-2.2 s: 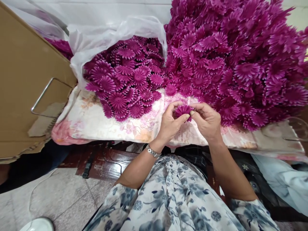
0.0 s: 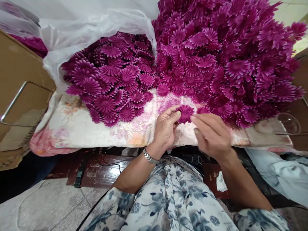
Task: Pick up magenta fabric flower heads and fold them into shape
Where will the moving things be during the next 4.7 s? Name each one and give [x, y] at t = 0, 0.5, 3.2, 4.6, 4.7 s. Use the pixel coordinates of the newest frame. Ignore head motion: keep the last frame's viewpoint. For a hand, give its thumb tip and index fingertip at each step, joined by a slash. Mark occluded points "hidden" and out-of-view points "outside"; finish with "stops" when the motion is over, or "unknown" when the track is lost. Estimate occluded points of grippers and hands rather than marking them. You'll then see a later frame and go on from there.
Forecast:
stack of magenta fabric flower heads: [185, 114] [182, 115] hidden [163, 124] [165, 126]
left hand: [183, 112]/[179, 106] [176, 113]/[175, 109] [169, 106]/[176, 106] [170, 128]/[169, 115] [171, 131]/[173, 120]
right hand: [195, 129]/[190, 119] [184, 116]/[184, 109] [171, 104]/[162, 89] [171, 129]/[164, 124] [171, 128]/[164, 123]

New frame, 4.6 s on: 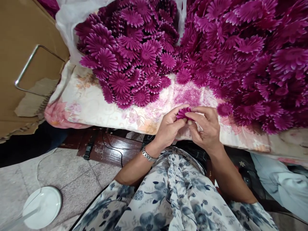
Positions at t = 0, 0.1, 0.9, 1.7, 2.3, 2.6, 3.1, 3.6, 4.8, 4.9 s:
stack of magenta fabric flower heads: [183, 114] [184, 117] [186, 122] [184, 117] [185, 122] [185, 122] [181, 124] [183, 123] [180, 123] [175, 122]
left hand: [191, 120]/[191, 106] [191, 123]/[194, 111] [189, 127]/[190, 118] [188, 121]/[188, 106] [188, 125]/[189, 110] [185, 123]/[188, 111] [181, 126]/[187, 113] [188, 121]/[191, 118] [186, 121]/[185, 115] [183, 118]/[182, 113]
right hand: [190, 121]/[186, 114] [191, 120]/[184, 113] [191, 121]/[192, 118] [185, 122]/[189, 119] [186, 125]/[187, 125] [189, 123]/[186, 121] [188, 124]/[184, 125] [190, 121]/[189, 124] [190, 120]/[189, 121] [194, 117]/[194, 118]

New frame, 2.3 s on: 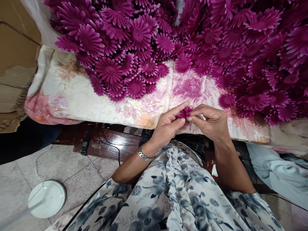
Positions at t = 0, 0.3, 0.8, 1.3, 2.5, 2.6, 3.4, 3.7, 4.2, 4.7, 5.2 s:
stack of magenta fabric flower heads: [185, 115] [185, 115] [181, 118] [183, 116] [179, 116] [175, 115] [175, 121] [174, 122] [172, 121] [177, 121] [187, 126]
magenta fabric flower head: hidden hidden hidden hidden hidden [190, 113] [192, 112] [199, 112] [198, 113] [225, 79] hidden
magenta fabric flower head: hidden hidden hidden hidden hidden hidden hidden [185, 112] [178, 104] [184, 105] [204, 109]
left hand: [189, 118]/[190, 102] [186, 116]/[188, 102] [181, 119]/[187, 105] [189, 113]/[191, 110] [187, 114]/[185, 107] [183, 111]/[182, 105] [189, 112]/[189, 115] [183, 109]/[182, 113] [176, 104]/[176, 108] [181, 105]/[181, 110] [201, 109]/[198, 111]
right hand: [187, 118]/[188, 119] [189, 116]/[187, 113] [189, 117]/[185, 118] [190, 114]/[190, 117] [191, 113]/[190, 114] [195, 109]/[195, 110] [186, 122]/[190, 116] [196, 114]/[198, 113] [201, 110]/[203, 115] [223, 92]/[227, 83] [212, 103]/[208, 103]

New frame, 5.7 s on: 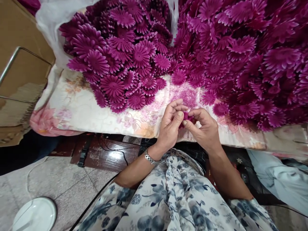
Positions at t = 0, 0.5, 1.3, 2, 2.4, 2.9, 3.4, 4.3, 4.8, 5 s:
stack of magenta fabric flower heads: [187, 118] [182, 119] [180, 121] [180, 123] [180, 123] [180, 123] [179, 124] [180, 123] [183, 123] [185, 124]
left hand: [182, 110]/[182, 101] [181, 114]/[185, 110] [181, 118]/[182, 110] [181, 121]/[183, 113] [185, 125]/[187, 114] [180, 121]/[183, 112] [183, 125]/[185, 115] [180, 122]/[185, 113] [186, 123]/[189, 113] [188, 122]/[190, 113]
right hand: [183, 122]/[186, 117] [181, 122]/[184, 118] [208, 106]/[215, 94] [212, 101]/[216, 94] [182, 122]/[181, 125] [201, 108]/[205, 99] [182, 121]/[181, 123] [186, 122]/[183, 124] [188, 127]/[186, 126] [191, 128]/[187, 125]

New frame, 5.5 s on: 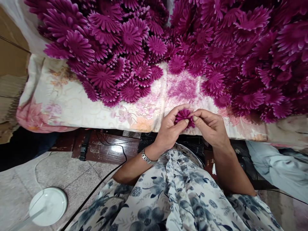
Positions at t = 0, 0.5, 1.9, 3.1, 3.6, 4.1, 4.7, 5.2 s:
stack of magenta fabric flower heads: [184, 118] [186, 118] [187, 121] [180, 113] [186, 108] [187, 119] [185, 120] [184, 123]
left hand: [191, 118]/[191, 106] [188, 124]/[194, 106] [201, 118]/[195, 118] [188, 103]/[188, 104] [202, 105]/[202, 105] [199, 116]/[200, 121] [198, 119]/[201, 118] [196, 118]/[196, 121]
right hand: [193, 118]/[189, 120] [191, 119]/[190, 118] [195, 115]/[198, 120] [203, 110]/[203, 114] [205, 115]/[203, 115] [200, 117]/[199, 117] [199, 114]/[204, 125] [197, 124]/[199, 124]

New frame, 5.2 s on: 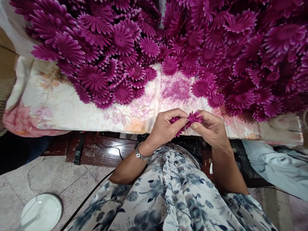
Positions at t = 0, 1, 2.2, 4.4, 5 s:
stack of magenta fabric flower heads: [177, 124] [161, 118] [173, 116] [188, 115] [182, 114]
magenta fabric flower head: [195, 119] [205, 123] [201, 89] hidden hidden
magenta fabric flower head: hidden [170, 108] [191, 103] hidden hidden
left hand: [189, 119]/[190, 121] [170, 109]/[170, 111] [184, 112]/[186, 107] [184, 108]/[188, 107] [178, 107]/[183, 105]
right hand: [190, 125]/[192, 125] [204, 124]/[206, 125] [201, 98]/[199, 100] [222, 134]/[227, 122] [179, 135]/[172, 126]

